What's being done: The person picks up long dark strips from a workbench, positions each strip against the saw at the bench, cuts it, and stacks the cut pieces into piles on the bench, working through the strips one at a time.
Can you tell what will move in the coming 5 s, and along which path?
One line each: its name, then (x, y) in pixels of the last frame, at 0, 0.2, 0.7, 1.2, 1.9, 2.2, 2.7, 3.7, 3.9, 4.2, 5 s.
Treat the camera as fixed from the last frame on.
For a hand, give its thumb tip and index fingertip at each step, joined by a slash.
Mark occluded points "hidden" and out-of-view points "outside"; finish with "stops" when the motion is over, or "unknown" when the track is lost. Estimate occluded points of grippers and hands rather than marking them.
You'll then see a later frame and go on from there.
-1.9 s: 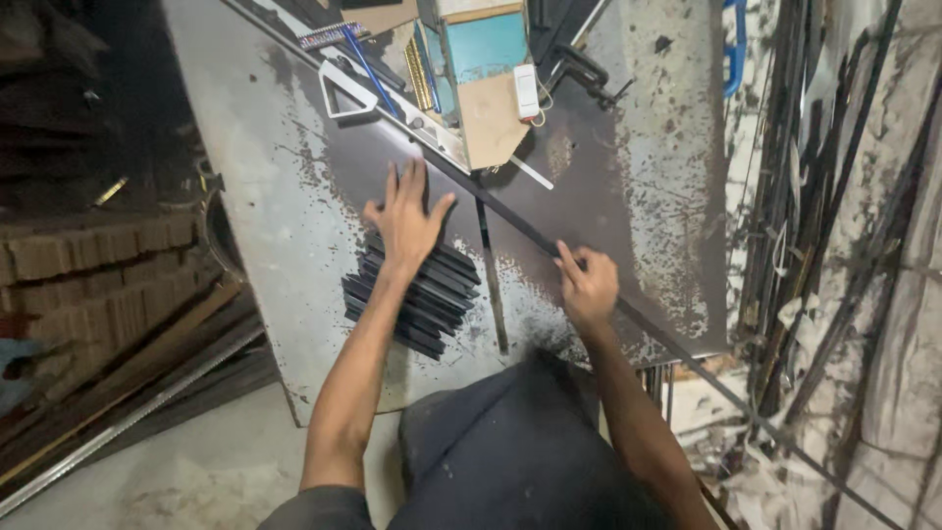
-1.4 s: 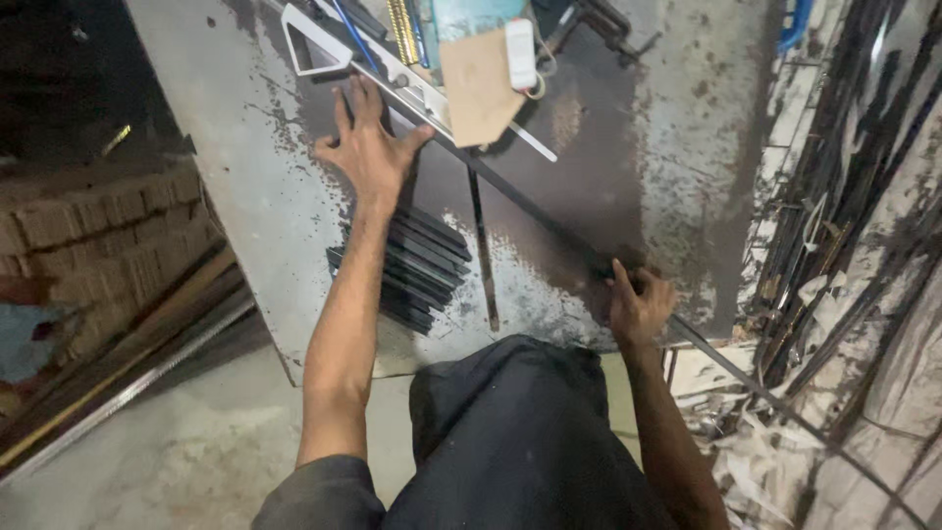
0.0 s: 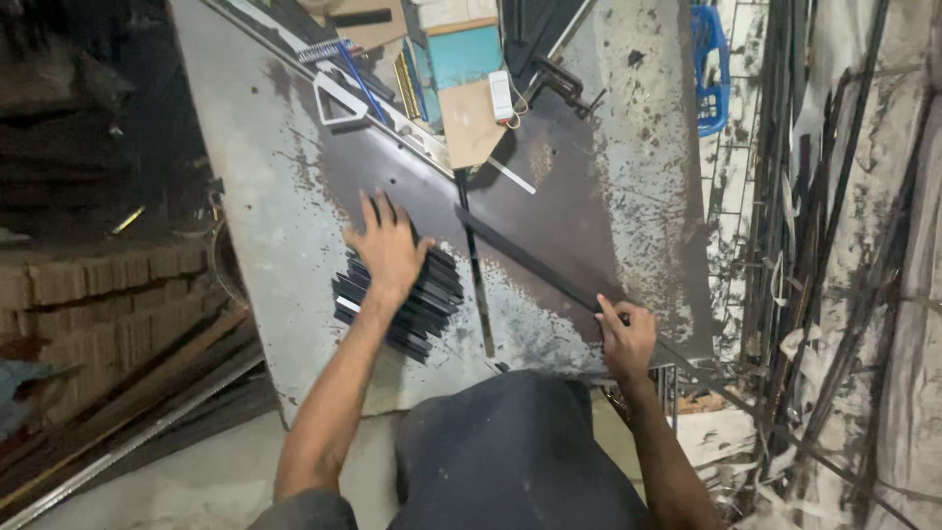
long dark strip: (670, 350) (654, 368) (652, 349) (659, 363) (638, 329) (648, 349) (596, 327) (612, 340) (624, 354) (673, 355) (608, 304)
left hand: (431, 243)/(396, 205) (432, 230)/(405, 198) (433, 195)/(375, 162) (428, 235)/(394, 199) (418, 185)/(368, 148) (421, 243)/(381, 203) (436, 220)/(373, 180) (435, 219)/(387, 186) (426, 224)/(380, 190) (420, 210)/(377, 167) (426, 181)/(379, 145)
right hand: (597, 314)/(601, 294) (568, 313)/(567, 294) (583, 315)/(586, 292) (572, 313)/(574, 294) (593, 308)/(594, 288) (584, 313)/(586, 294) (519, 286)/(513, 267) (511, 282)/(510, 262) (571, 323)/(562, 298) (595, 309)/(597, 291) (543, 276)/(544, 250)

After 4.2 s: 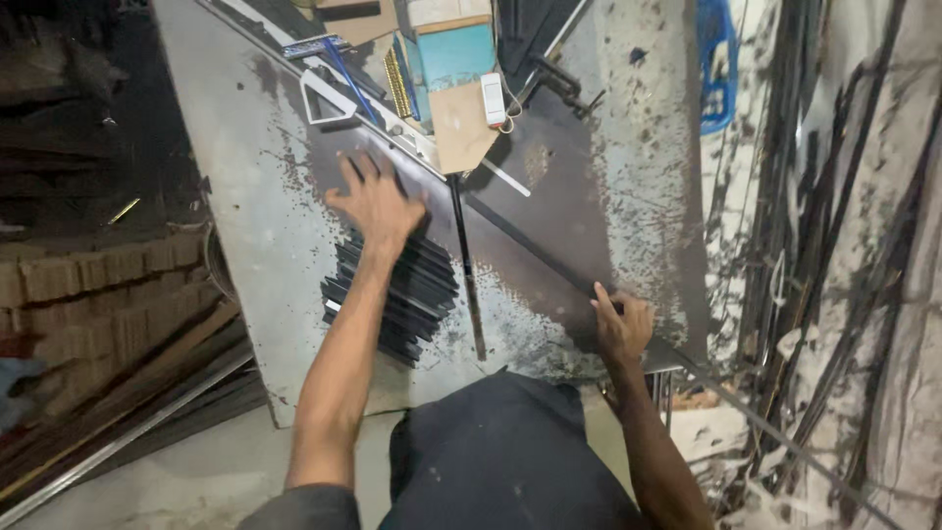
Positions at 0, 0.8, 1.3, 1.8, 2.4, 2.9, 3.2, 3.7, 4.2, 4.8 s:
long dark strip: (670, 350) (608, 299) (657, 335) (597, 299) (657, 327) (597, 306) (651, 314) (607, 312) (599, 285) (561, 282)
left hand: (422, 199)/(379, 154) (428, 170)/(382, 132) (422, 211)/(388, 172) (428, 180)/(380, 148) (422, 216)/(390, 174) (430, 180)/(388, 155) (428, 158)/(386, 120) (434, 197)/(399, 168) (424, 162)/(368, 116) (431, 192)/(391, 158)
right hand: (595, 302)/(597, 285) (544, 269)/(546, 243) (597, 293)/(599, 274) (526, 263)/(522, 239) (593, 298)/(594, 276) (533, 274)/(531, 250) (605, 291)/(605, 268) (544, 274)/(537, 247) (606, 302)/(608, 276) (527, 264)/(522, 241)

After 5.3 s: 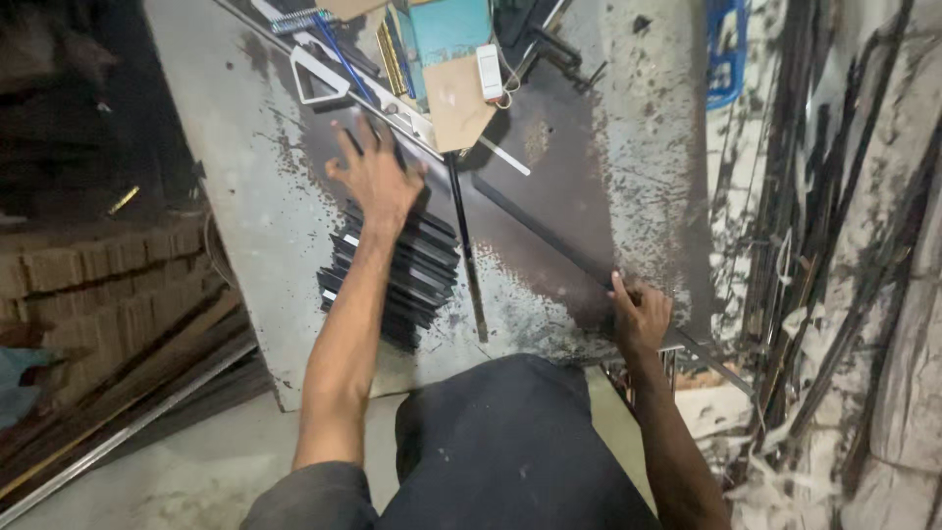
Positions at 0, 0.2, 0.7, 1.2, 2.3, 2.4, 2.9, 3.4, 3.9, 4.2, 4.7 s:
long dark strip: (618, 290) (606, 291) (515, 249) (573, 257) (555, 230) (525, 237) (466, 191) (585, 217) (596, 275) stops
pile of short dark strips: (390, 277) (390, 277) (390, 277) (390, 277) (390, 277) (390, 277) (390, 277) (390, 277) (358, 290) (358, 309) (375, 321)
left hand: (424, 165)/(386, 124) (425, 206)/(413, 185) (433, 186)/(378, 158) (418, 194)/(357, 138) (417, 180)/(376, 133) (419, 188)/(384, 145) (416, 156)/(379, 126) (415, 165)/(390, 127) (424, 337)/(405, 296) (414, 345)/(399, 307) (380, 346)/(363, 329)
right hand: (612, 293)/(613, 271) (607, 298)/(608, 277) (521, 259)/(518, 237) (612, 294)/(615, 276) (570, 250)/(570, 228) (544, 253)/(543, 234) (493, 216)/(500, 201) (587, 226)/(597, 218) (385, 244)/(399, 191) (382, 287)/(396, 236) (406, 260)/(406, 243)

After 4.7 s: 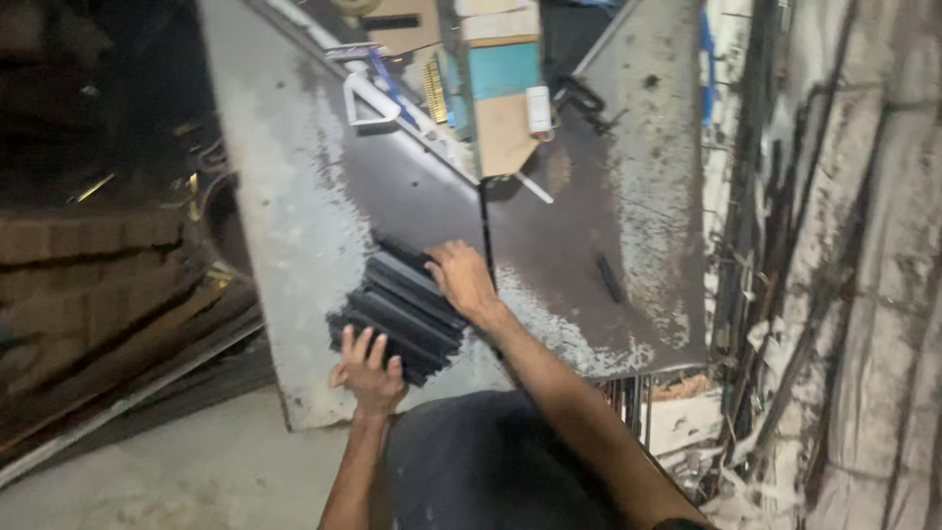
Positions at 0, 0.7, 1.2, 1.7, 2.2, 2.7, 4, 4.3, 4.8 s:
short dark strip piece: (409, 253) (496, 209) (483, 216) (478, 224) (498, 200) (499, 206) (536, 316) stops
short dark strip piece: hidden hidden hidden hidden hidden (398, 262) (498, 307) (514, 275) (518, 260)
left hand: (396, 350)/(382, 332) (419, 262)/(415, 248) (447, 262)/(447, 249) (430, 277)/(430, 264) (432, 257)/(431, 244) (410, 304)/(413, 281) (483, 315)/(481, 307) (473, 305)/(472, 298) (469, 308)/(467, 298)
right hand: (427, 267)/(426, 251) (518, 230)/(509, 209) (490, 217)/(517, 180) (480, 227)/(510, 187) (498, 214)/(516, 175) (501, 209)/(509, 184) (511, 294)/(509, 287) (500, 263)/(520, 234) (503, 256)/(521, 221)

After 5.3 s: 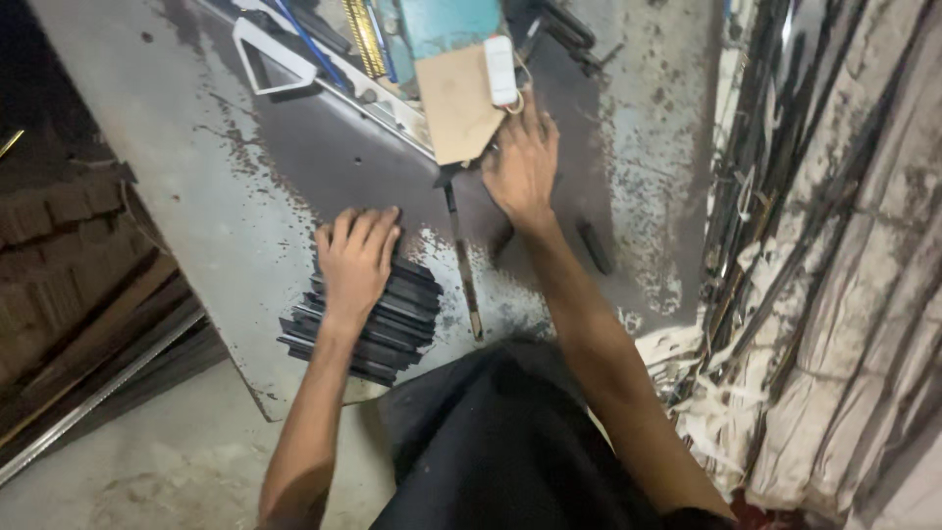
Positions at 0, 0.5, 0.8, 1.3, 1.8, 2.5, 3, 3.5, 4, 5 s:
short dark strip piece: (483, 153) (481, 166) (533, 286) (526, 347) stops
short dark strip piece: hidden hidden (373, 265) (468, 268) (462, 243) (479, 205) (473, 143) hidden hidden (517, 344)
short dark strip piece: hidden hidden hidden hidden hidden hidden (351, 257) (464, 278) (453, 239) (473, 184)
left hand: (397, 233)/(392, 210) (366, 262)/(371, 238) (374, 278)/(392, 260) (446, 283)/(442, 265) (437, 266)/(430, 256) (416, 252)/(412, 238) (373, 278)/(372, 256) (428, 297)/(429, 275) (433, 263)/(424, 254) (381, 317)/(378, 290)
right hand: (490, 152)/(497, 99) (475, 176)/(496, 123) (516, 268)/(543, 224) (487, 248)/(482, 232) (455, 226)/(480, 195) (492, 186)/(503, 129) (463, 155)/(494, 91) (484, 281)/(491, 247) (458, 220)/(482, 189) (476, 184)/(487, 130)

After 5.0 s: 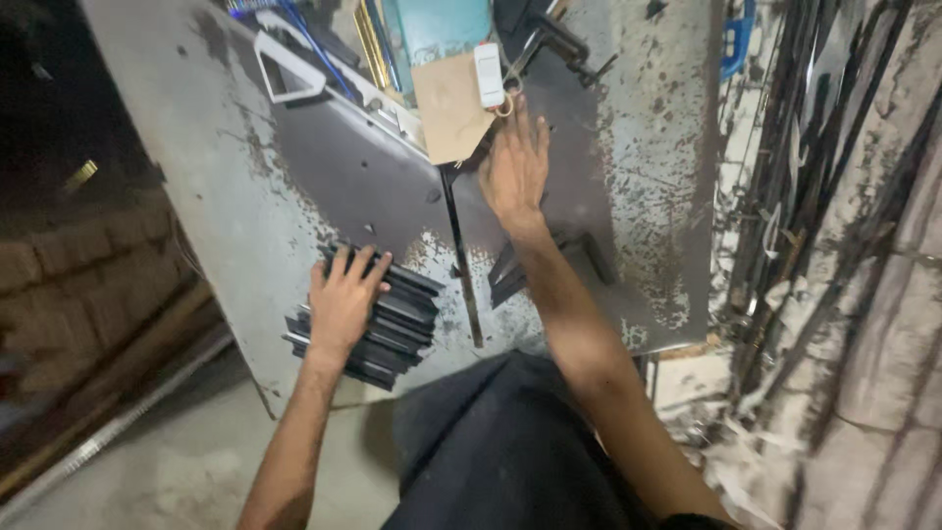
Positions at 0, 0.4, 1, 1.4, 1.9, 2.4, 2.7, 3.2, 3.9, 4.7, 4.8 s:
short dark strip piece: (483, 152) (520, 269) (514, 307) (514, 307) (514, 307) (514, 307) (514, 307) (514, 307) (514, 307) hidden hidden
short dark strip piece: (368, 262) (388, 286) (466, 257) (467, 240) (474, 213) (488, 205) (486, 203) (501, 210) (515, 276) hidden hidden
left hand: (386, 283)/(384, 256) (394, 294)/(402, 279) (446, 285)/(439, 278) (448, 269)/(445, 259) (436, 256)/(432, 240) (426, 260)/(425, 247) (406, 270)/(404, 256) (385, 280)/(379, 264) (381, 320)/(376, 304) (217, 220)/(184, 191) (198, 222)/(172, 202)
right hand: (488, 158)/(500, 102) (503, 280)/(534, 233) (485, 232)/(492, 214) (472, 236)/(497, 196) (504, 190)/(509, 149) (502, 190)/(510, 134) (497, 189)/(512, 128) (496, 196)/(519, 146) (521, 227)/(497, 219) (515, 309)/(513, 282) (506, 306)/(505, 282)

